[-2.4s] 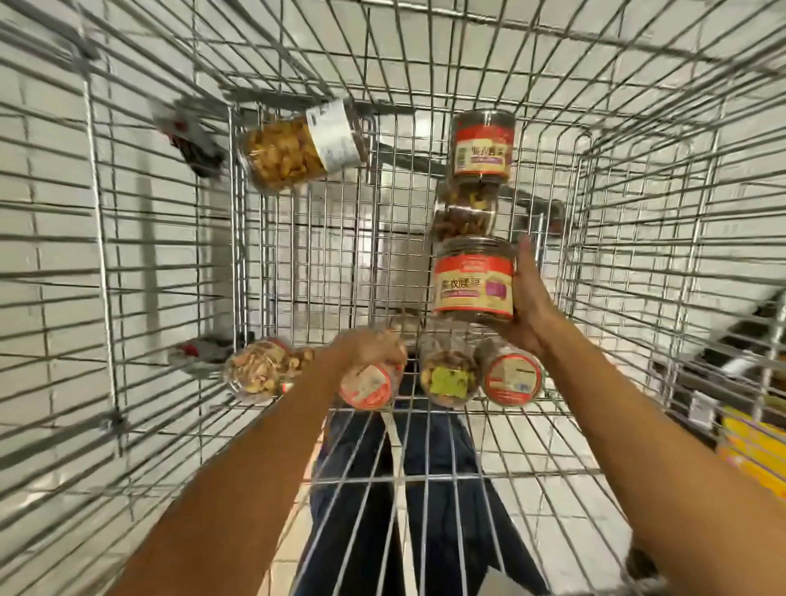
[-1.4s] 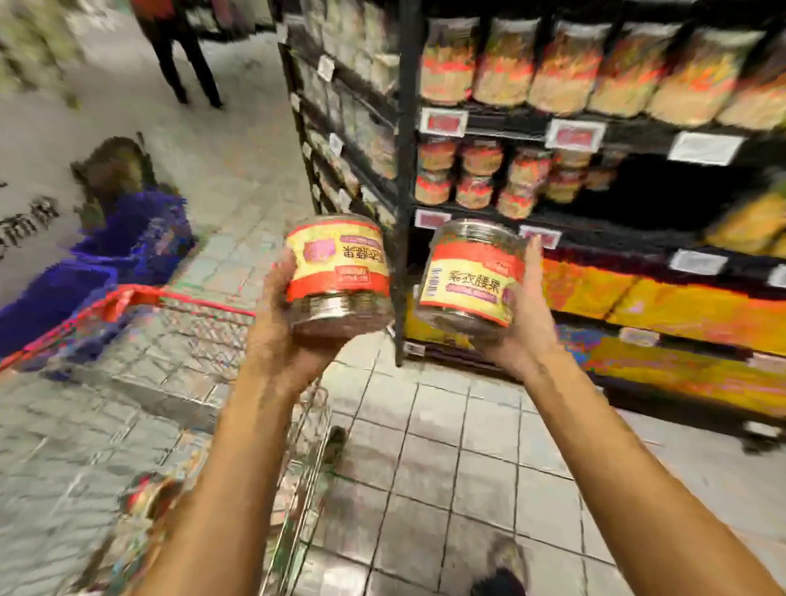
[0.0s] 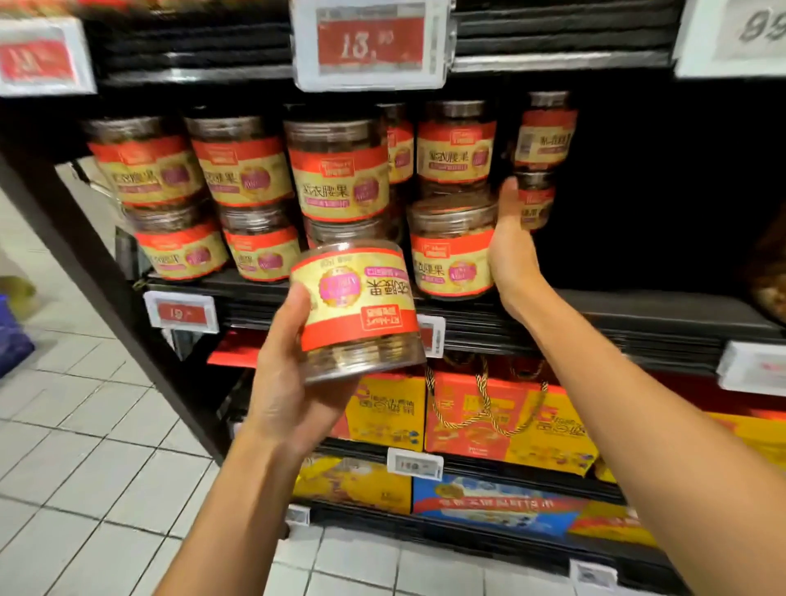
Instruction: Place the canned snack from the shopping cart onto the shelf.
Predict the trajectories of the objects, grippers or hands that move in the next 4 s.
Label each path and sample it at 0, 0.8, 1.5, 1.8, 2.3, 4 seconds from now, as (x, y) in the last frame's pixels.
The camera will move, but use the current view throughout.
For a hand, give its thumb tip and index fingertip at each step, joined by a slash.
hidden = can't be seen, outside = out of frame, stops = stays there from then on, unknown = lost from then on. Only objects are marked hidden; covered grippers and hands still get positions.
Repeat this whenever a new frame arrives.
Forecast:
red and yellow label cashew jar: (452, 246) (435, 240) stops
red and yellow label cashew jar: (356, 310) (351, 309) (466, 295) (457, 225) (453, 173) hidden
left hand: (313, 294)/(370, 273) (300, 257)/(368, 271) (399, 233)/(415, 229) (385, 171)/(384, 184) (407, 156)/(413, 167) unknown
right hand: (504, 180)/(460, 210) (501, 213)/(478, 225) (508, 252)/(451, 258) (640, 174)/(502, 193) (541, 143)/(485, 140) unknown

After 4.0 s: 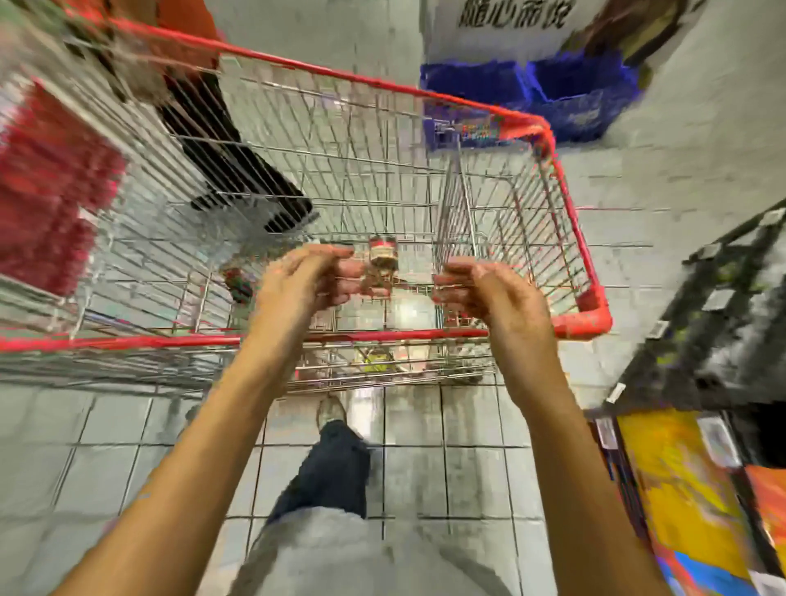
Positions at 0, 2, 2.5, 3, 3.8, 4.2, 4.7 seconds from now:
red and yellow label cashew jar: (381, 281) (320, 217) (456, 307) outside outside outside outside
red and yellow label cashew jar: (383, 253) (372, 237) (509, 177) hidden outside outside outside
left hand: (331, 257)/(352, 258) (313, 204)/(329, 215) unknown
right hand: (472, 267)/(443, 266) (355, 220)/(365, 231) (520, 153)/(522, 165) unknown

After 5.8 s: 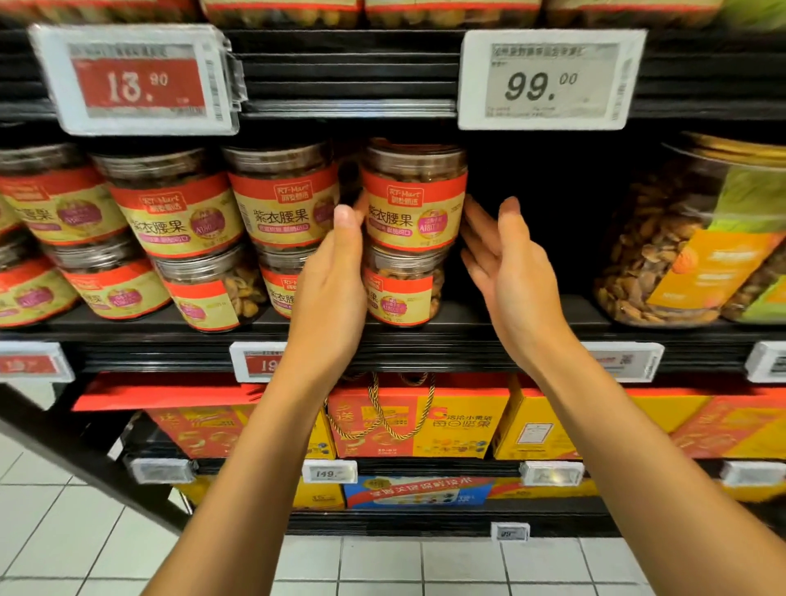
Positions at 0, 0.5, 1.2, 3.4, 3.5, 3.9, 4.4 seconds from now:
red and yellow label cashew jar: (404, 288) (398, 277) (387, 272) stops
red and yellow label cashew jar: (414, 197) (383, 186) stops
left hand: (346, 200)/(395, 198) (344, 259)/(359, 249) unknown
right hand: (492, 206)/(450, 192) (462, 223)/(417, 219) unknown

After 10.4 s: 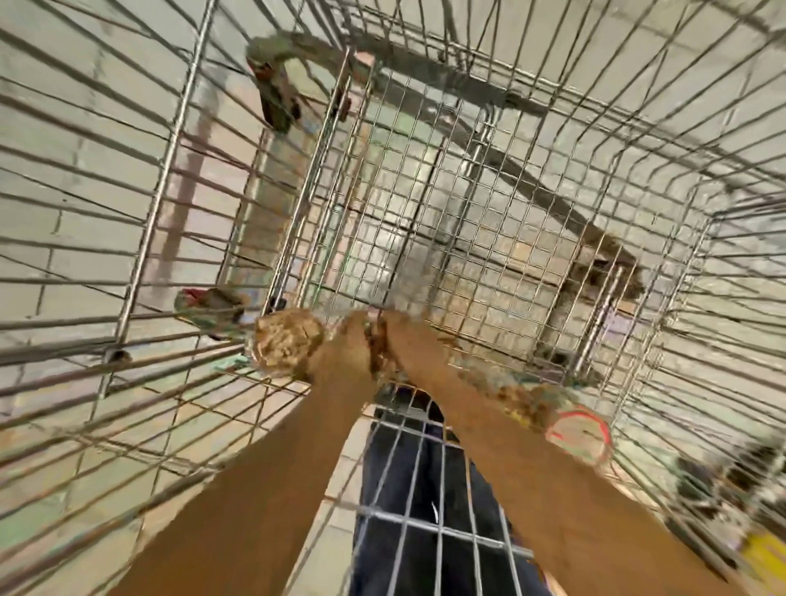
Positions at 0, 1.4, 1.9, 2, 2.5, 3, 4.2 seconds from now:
red and yellow label cashew jar: (286, 342) (532, 127) hidden hidden hidden hidden hidden

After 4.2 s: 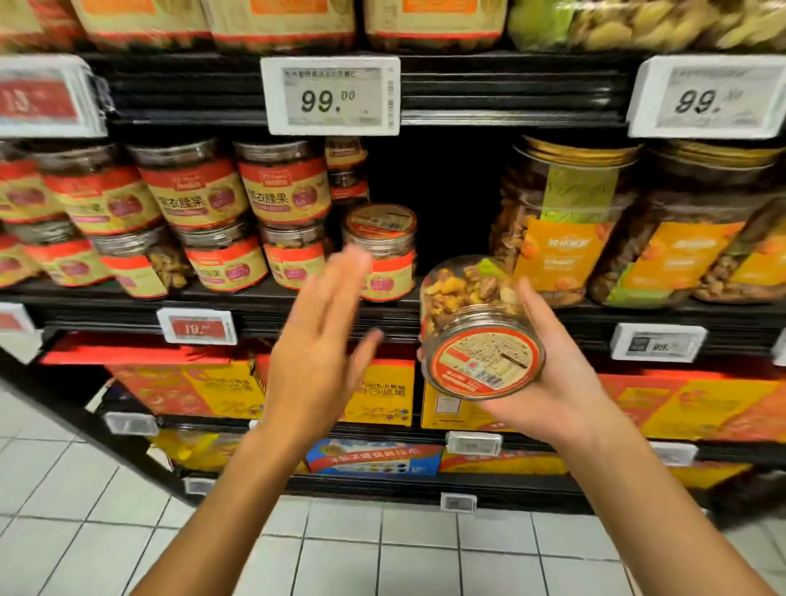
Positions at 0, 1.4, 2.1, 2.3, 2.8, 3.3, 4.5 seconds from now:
red and yellow label cashew jar: (379, 252) (379, 252) (379, 252) (379, 252) (356, 257) (185, 157) hidden
red and yellow label cashew jar: (478, 327) (375, 200) (374, 190) (361, 187) (361, 187) (361, 187) hidden
left hand: (383, 321)/(360, 243) (294, 123)/(357, 117) (304, 209)/(343, 193) (313, 231)/(341, 214) (322, 239)/(335, 228) outside unknown
right hand: (508, 278)/(439, 302) (436, 173)/(380, 184) (431, 224)/(397, 209) (438, 241)/(406, 211) (406, 222)/(383, 205) (8, 399)/outside unknown

